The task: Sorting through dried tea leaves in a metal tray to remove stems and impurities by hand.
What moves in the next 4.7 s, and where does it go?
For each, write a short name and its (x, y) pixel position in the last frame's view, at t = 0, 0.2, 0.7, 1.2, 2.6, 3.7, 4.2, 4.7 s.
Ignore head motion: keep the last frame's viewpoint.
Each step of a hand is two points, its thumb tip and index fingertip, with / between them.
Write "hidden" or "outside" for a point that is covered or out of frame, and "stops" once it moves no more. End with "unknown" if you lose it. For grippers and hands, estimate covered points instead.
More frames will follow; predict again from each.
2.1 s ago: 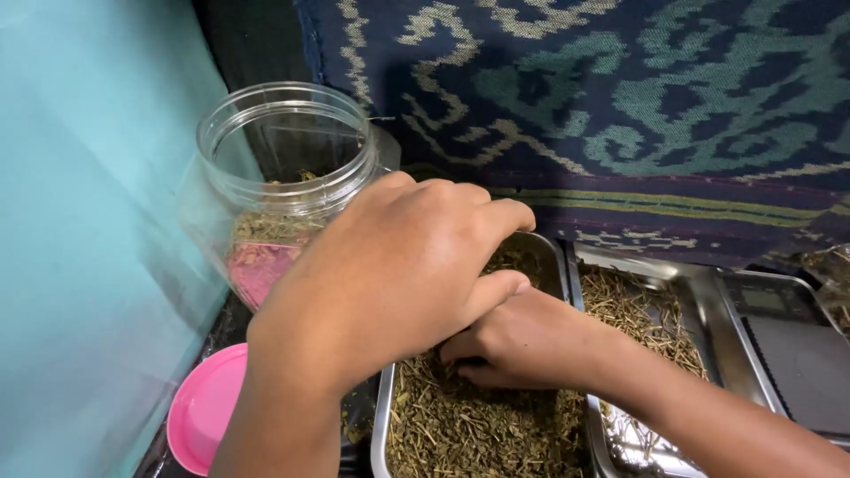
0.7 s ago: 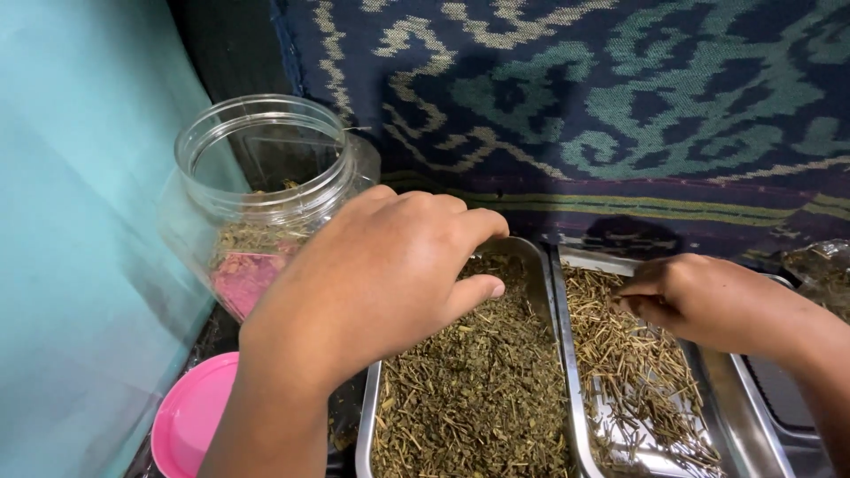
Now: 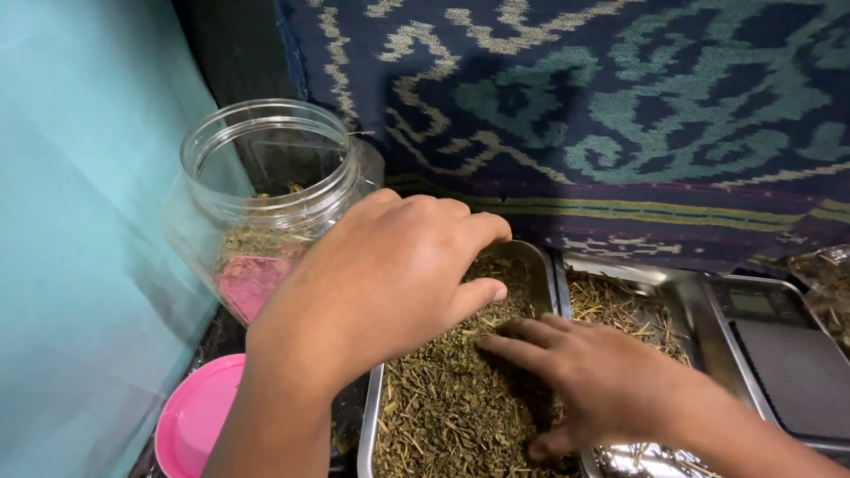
dried green tea leaves: (465, 392) (464, 393) (476, 369) (468, 387) stops
left hand: (499, 290)/(497, 238) (498, 292)/(494, 243) (499, 292)/(493, 244) (496, 291)/(484, 254) (494, 288)/(478, 260) (500, 285)/(471, 279) (495, 287)/(467, 267) (495, 290)/(467, 273)
right hand: (539, 463)/(475, 334) (517, 435)/(467, 326) (505, 355)/(499, 330) (560, 337)/(532, 341) (468, 299)/(464, 305) (488, 268)/(476, 267) (452, 303)/(462, 316) (461, 310)/(444, 308)

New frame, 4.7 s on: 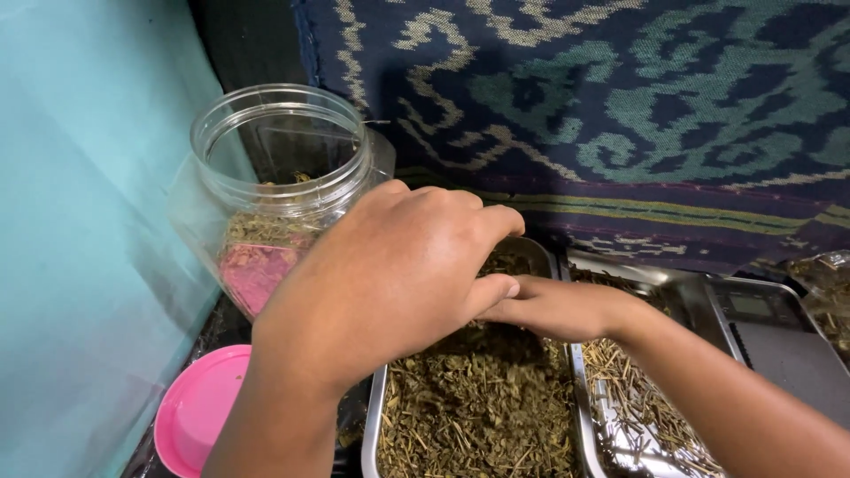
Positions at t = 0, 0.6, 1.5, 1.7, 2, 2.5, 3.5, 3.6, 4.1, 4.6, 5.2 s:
dried green tea leaves: (478, 378) (477, 385) (453, 386) (456, 375) (466, 354) (514, 287) (470, 380) (472, 381) (494, 338) (517, 277) (523, 267)
left hand: (510, 285)/(481, 266) (498, 279)/(465, 274) (502, 285)/(475, 263) (503, 289)/(480, 258) (501, 289)/(479, 261) (502, 288)/(468, 266) (497, 280)/(465, 261) (498, 276)/(463, 257) (498, 278)/(465, 262) stops
right hand: (470, 305)/(450, 302) (506, 309)/(473, 338) (483, 431)/(437, 308) (476, 418)/(454, 317) (482, 378)/(475, 327) (517, 319)/(485, 281) (542, 438)/(483, 296) (538, 424)/(480, 290) (511, 368)/(500, 321) (511, 314)/(483, 274) (518, 292)/(495, 279)

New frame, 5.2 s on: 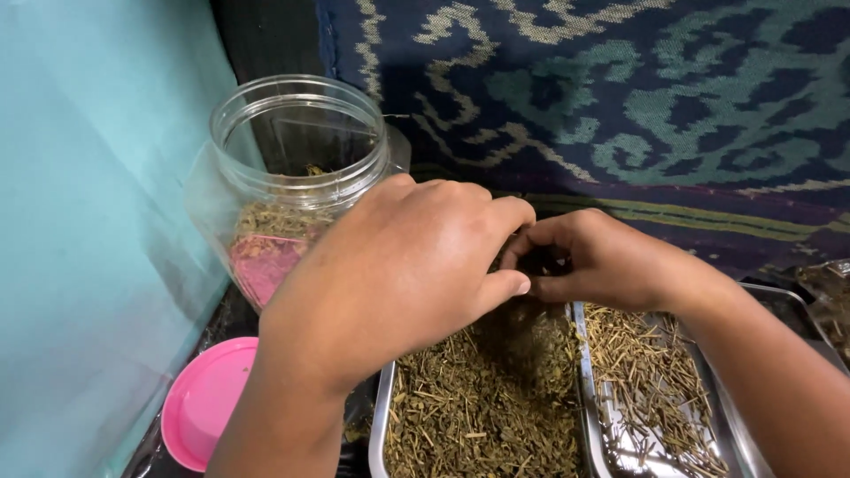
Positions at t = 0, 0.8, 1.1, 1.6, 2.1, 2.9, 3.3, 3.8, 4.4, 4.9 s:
dried green tea leaves: (538, 268) (528, 287) (491, 364) (506, 353) (498, 394) (496, 338) (538, 291) (497, 388) stops
left hand: (518, 282)/(485, 266) (521, 286)/(498, 256) (520, 286)/(490, 263) (525, 285)/(508, 245) (534, 296)/(498, 271) (526, 287)/(492, 263) (523, 288)/(490, 269) (535, 301)/(518, 271) (530, 344)/(516, 331) (501, 340)/(491, 326)
right hand: (530, 293)/(508, 279) (528, 286)/(503, 270) (501, 288)/(499, 283) (501, 272)/(497, 285) (552, 308)/(508, 301) (495, 357)/(486, 318) (524, 323)/(491, 285) (547, 329)/(535, 313) (552, 336)/(545, 332) (575, 327)/(563, 329)

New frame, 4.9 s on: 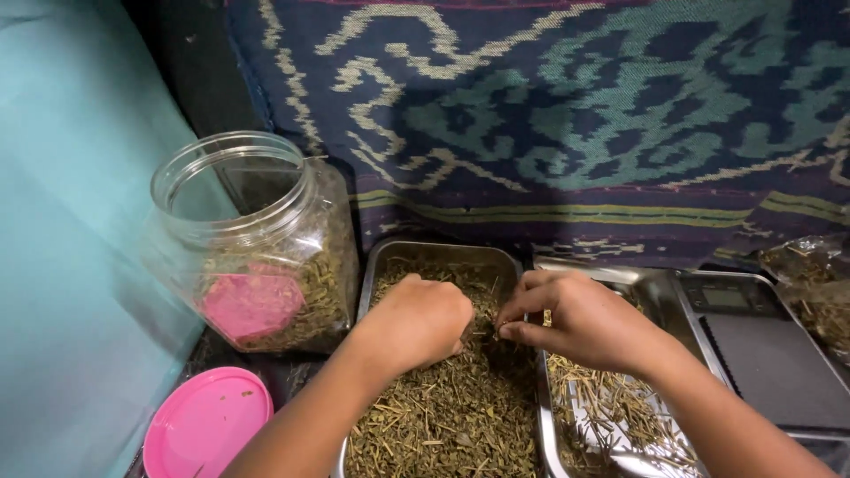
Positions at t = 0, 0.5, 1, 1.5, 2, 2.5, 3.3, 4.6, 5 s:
small dried tea sprig: (495, 327) (483, 295) (487, 272) (473, 266) (308, 158) hidden hidden hidden hidden
left hand: (455, 348)/(446, 336) (485, 312)/(464, 288) (484, 285)/(472, 270) (457, 248)/(456, 267) (296, 162)/(296, 164) (377, 207)/(369, 188) (426, 289)/(420, 251) (439, 325)/(421, 312) (437, 320)/(417, 322)
right hand: (513, 329)/(505, 331) (489, 296)/(480, 301) (488, 277)/(475, 292) (487, 289)/(465, 285) (464, 319)/(459, 294) (400, 357)/(385, 328) (455, 350)/(435, 338) (479, 327)/(478, 322) (538, 335)/(539, 335)

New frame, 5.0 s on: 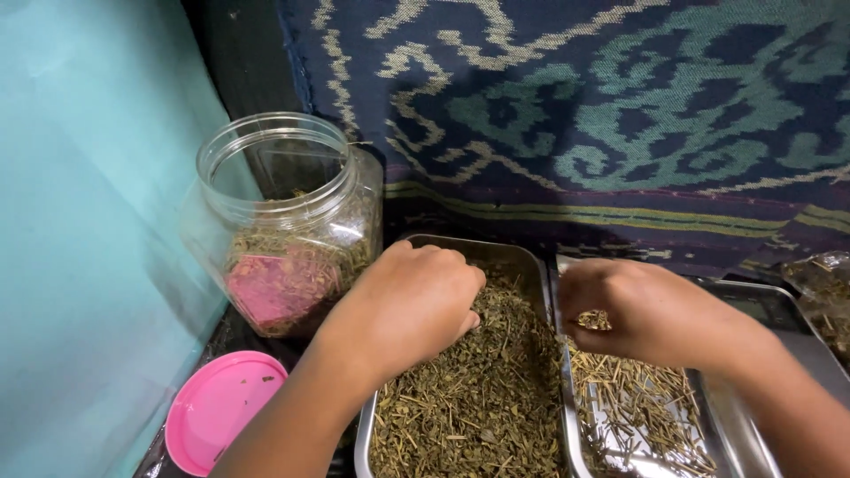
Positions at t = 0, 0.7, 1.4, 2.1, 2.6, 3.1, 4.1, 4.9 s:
thin tea stem: hidden hidden (491, 235) (575, 310) hidden hidden hidden hidden
pale tea leaf with stem: hidden hidden hidden hidden hidden (513, 272) (511, 231) (521, 292)
left hand: (470, 315)/(450, 316) (499, 279)/(479, 274) (465, 244)/(460, 265) (483, 287)/(457, 277) (463, 293)/(465, 305) (512, 277)/(486, 277) (492, 284)/(503, 225) (505, 287)/(488, 300)
right hand: (568, 336)/(569, 336) (505, 301)/(505, 285) (495, 261)/(492, 260) (583, 321)/(573, 319) (571, 337)/(545, 306) (568, 344)/(543, 311) (502, 363)/(508, 354) (522, 304)/(518, 293)

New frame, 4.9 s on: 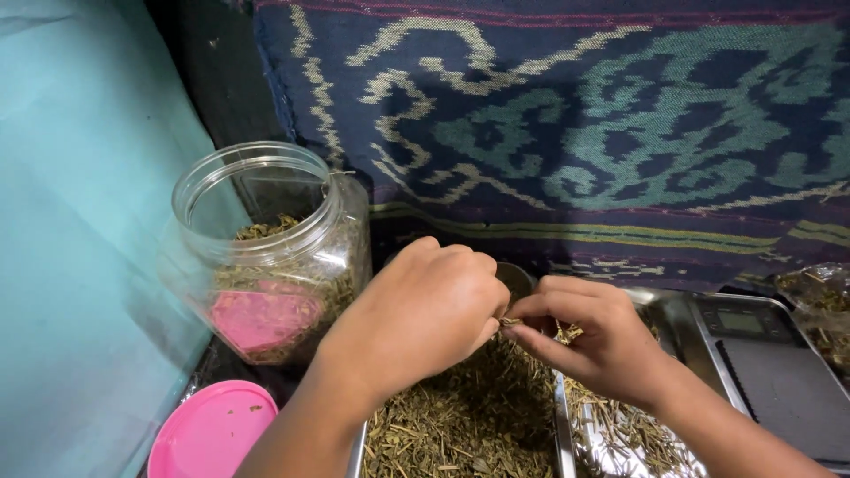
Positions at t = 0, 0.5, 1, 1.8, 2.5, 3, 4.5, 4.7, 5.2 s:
pale tea leaf with stem: (509, 321) (456, 256) hidden hidden hidden hidden hidden hidden hidden
left hand: (492, 316)/(476, 329) (444, 266)/(441, 250) (266, 162)/(240, 122) (457, 311)/(448, 289) (461, 312)/(449, 299) (464, 311)/(449, 296) (423, 283)/(434, 300) (424, 289)/(432, 303) (429, 299)/(426, 312)
right hand: (510, 335)/(505, 322) (510, 349)/(500, 316) (510, 363)/(497, 327) (499, 361)/(498, 352) (518, 403)/(501, 390) (525, 398)/(523, 391) (549, 384)/(529, 358) (542, 386)/(522, 357) (544, 387)/(527, 364)

